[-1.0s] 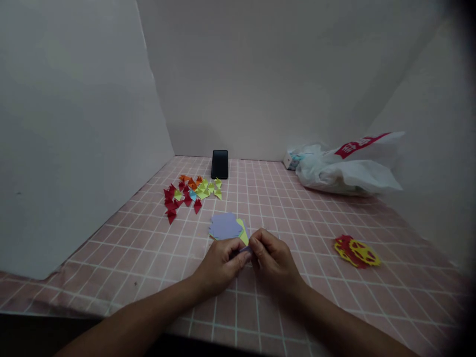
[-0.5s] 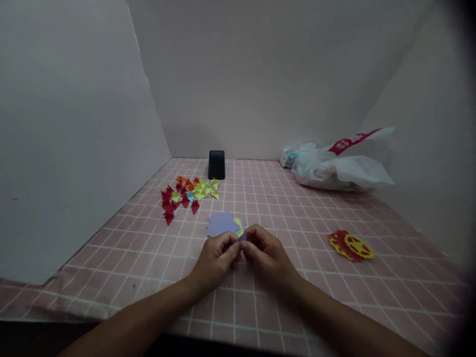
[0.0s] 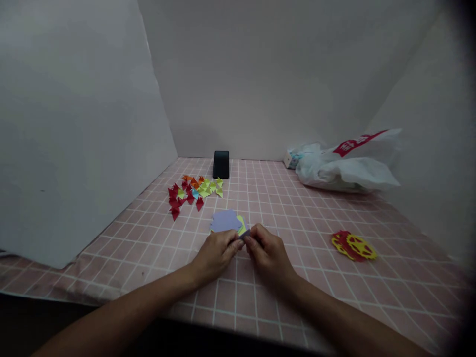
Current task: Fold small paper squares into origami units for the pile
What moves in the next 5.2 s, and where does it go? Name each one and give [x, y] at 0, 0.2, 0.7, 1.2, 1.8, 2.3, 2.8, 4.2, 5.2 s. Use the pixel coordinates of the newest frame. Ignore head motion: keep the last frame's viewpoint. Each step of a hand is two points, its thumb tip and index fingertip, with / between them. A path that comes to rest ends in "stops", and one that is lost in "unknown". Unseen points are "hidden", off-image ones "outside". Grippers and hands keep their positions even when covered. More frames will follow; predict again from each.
left hand: [241, 242]/[236, 254] [208, 214]/[213, 214] [201, 197]/[203, 192] [198, 200]/[201, 198] [198, 200]/[200, 198] [197, 200]/[202, 198] [200, 197]/[202, 201] [249, 223]/[243, 231] [248, 231]/[243, 235]
right hand: [246, 237]/[251, 246] [248, 233]/[253, 241] [248, 231]/[253, 240] [247, 231]/[251, 238] [246, 230]/[251, 238] [246, 231]/[250, 238] [245, 231]/[249, 238] [248, 228]/[252, 235] [244, 236]/[250, 242]

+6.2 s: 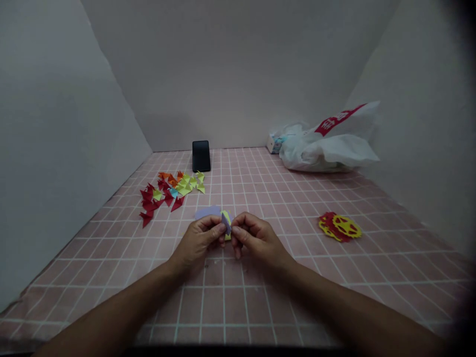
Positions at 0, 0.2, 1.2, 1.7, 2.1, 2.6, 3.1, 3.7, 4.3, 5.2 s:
folded purple paper square: [227, 225] [229, 227] [231, 230] [231, 230] [230, 230] [230, 232] [231, 230] [231, 222] [229, 224] [230, 237]
left hand: [228, 224]/[226, 229] [229, 227]/[226, 231] [232, 231]/[232, 232] [231, 232]/[229, 232] [227, 231]/[228, 233] [225, 229]/[225, 234] [224, 228]/[225, 233] [219, 224]/[222, 227] [223, 221]/[220, 220] [225, 227]/[226, 227]
right hand: [230, 227]/[234, 233] [232, 227]/[234, 230] [235, 228]/[232, 230] [232, 229]/[232, 231] [229, 235]/[231, 236] [229, 230]/[233, 237] [233, 231]/[237, 235] [236, 221]/[240, 228] [234, 227]/[242, 235] [237, 219]/[243, 232]

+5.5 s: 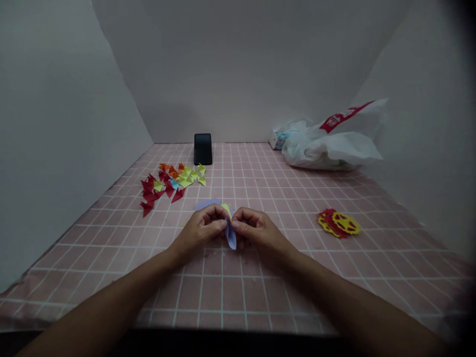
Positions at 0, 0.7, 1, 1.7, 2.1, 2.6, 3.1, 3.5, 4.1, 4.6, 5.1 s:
folded purple paper square: [231, 235] [234, 236] [234, 236] [229, 226] [227, 224] [229, 228] [230, 229] [230, 228] [228, 226] [234, 219] [232, 219]
right hand: [229, 224]/[235, 229] [231, 228]/[236, 230] [231, 228]/[236, 232] [229, 220]/[234, 224] [227, 224]/[231, 224] [233, 226]/[236, 227] [235, 228]/[235, 228] [236, 228]/[236, 229] [230, 222]/[235, 228] [231, 222]/[234, 216] [231, 222]/[233, 216]

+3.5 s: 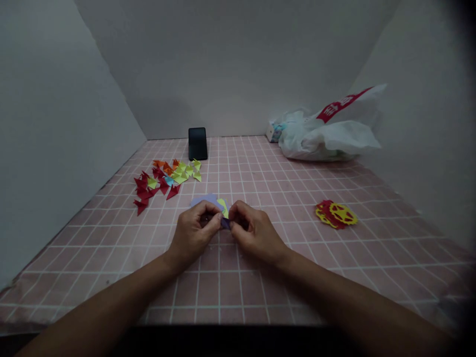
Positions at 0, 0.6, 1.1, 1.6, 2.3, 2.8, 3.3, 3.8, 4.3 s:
folded purple paper square: [225, 223] [223, 221] [229, 214] [227, 214] [226, 216] [224, 219] [222, 222] [227, 215] [226, 216]
left hand: [221, 215]/[221, 218] [220, 214]/[221, 216] [221, 215]/[219, 213] [227, 217]/[222, 211] [228, 221]/[229, 213] [229, 222]/[228, 216] [225, 215]/[226, 219] [229, 217]/[226, 216] [229, 218]/[223, 215]
right hand: [231, 224]/[231, 224] [225, 218]/[230, 223] [226, 218]/[229, 211] [225, 217]/[228, 212] [231, 219]/[226, 215] [230, 219]/[229, 218] [225, 215]/[226, 212] [224, 219]/[225, 213] [226, 218]/[229, 214]

